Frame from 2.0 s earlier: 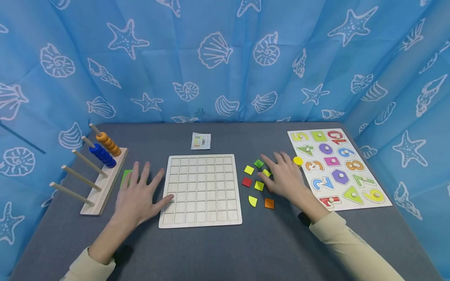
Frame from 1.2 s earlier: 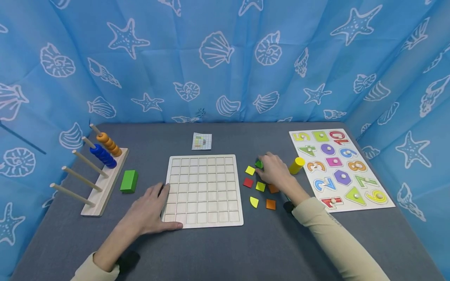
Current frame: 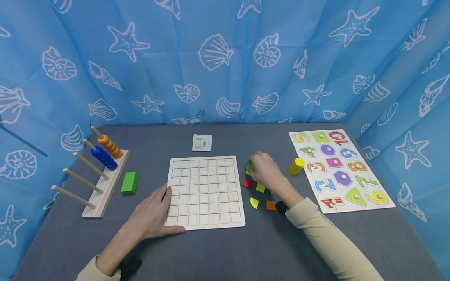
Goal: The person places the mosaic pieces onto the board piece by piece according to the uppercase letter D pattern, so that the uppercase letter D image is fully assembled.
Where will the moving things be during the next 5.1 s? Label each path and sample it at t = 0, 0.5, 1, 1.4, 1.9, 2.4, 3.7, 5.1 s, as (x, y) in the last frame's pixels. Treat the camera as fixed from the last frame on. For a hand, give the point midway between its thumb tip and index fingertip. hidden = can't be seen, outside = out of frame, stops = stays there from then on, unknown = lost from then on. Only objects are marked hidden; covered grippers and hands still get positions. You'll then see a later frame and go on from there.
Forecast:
green square mosaic tile: (250, 166) (221, 162) (200, 164) (188, 166) (184, 170) stops
right hand: (253, 167) (223, 165) (203, 167) (191, 169) (189, 172) (187, 174) (188, 173) (255, 172)

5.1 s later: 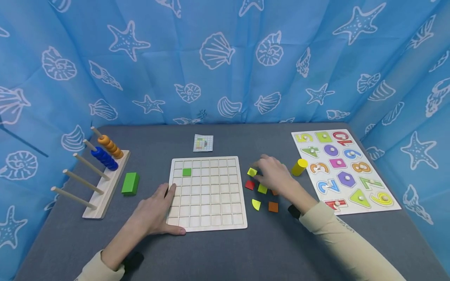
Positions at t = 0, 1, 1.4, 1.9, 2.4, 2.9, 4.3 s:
green square mosaic tile: hidden (277, 173) (277, 174) (277, 174) (272, 170) (259, 167) (205, 167)
right hand: (257, 173) (279, 175) (279, 175) (279, 175) (274, 171) (260, 169) (207, 170)

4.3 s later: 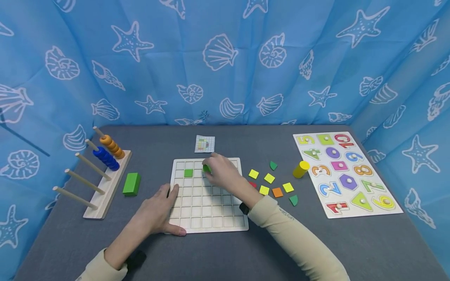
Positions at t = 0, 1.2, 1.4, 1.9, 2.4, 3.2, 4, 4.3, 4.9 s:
green square mosaic tile: (207, 168) (195, 172) stops
right hand: (209, 171) (198, 174) (198, 174) (199, 175) (199, 177) (214, 171) (251, 173) (257, 174) (257, 175)

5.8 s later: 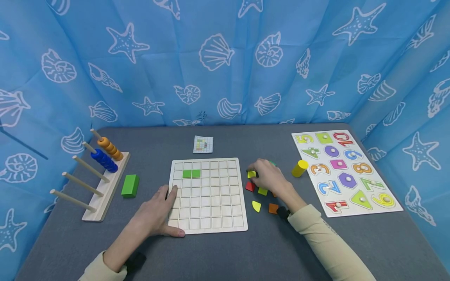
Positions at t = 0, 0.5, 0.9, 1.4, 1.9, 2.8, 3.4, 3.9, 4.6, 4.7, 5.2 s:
yellow square mosaic tile: (251, 174) (251, 173) (245, 171) (232, 170) (216, 169) (204, 172) stops
right hand: (254, 175) (253, 174) (247, 173) (234, 171) (219, 171) (207, 173) (207, 174) (208, 174) (229, 166) (236, 165) (264, 163)

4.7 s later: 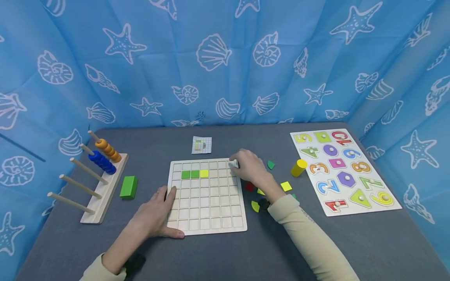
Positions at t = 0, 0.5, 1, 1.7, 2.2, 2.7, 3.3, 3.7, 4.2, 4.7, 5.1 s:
dark green quarter-circle tile: (271, 165) (271, 164) (270, 164) (270, 162) (271, 163) (271, 164) (268, 165) (263, 164) (251, 164) (233, 168) (220, 174)
right hand: (235, 165) (263, 162) (272, 164) (271, 162) (277, 161) (273, 165) (270, 165) (265, 164) (251, 165) (233, 170) (221, 175)

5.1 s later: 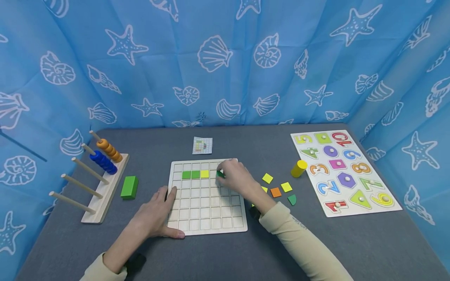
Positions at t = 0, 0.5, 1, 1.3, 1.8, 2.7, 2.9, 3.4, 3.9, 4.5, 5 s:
dark green quarter-circle tile: (220, 174) (214, 180) stops
red square mosaic tile: (250, 187) (250, 187) (250, 187) (250, 187) (250, 187) hidden hidden (249, 187) (249, 188) (247, 187) (233, 189)
right hand: (221, 175) (216, 183) (214, 185) (215, 186) (218, 188) (234, 186) (243, 187) (252, 188) (252, 190) (249, 189) (236, 191)

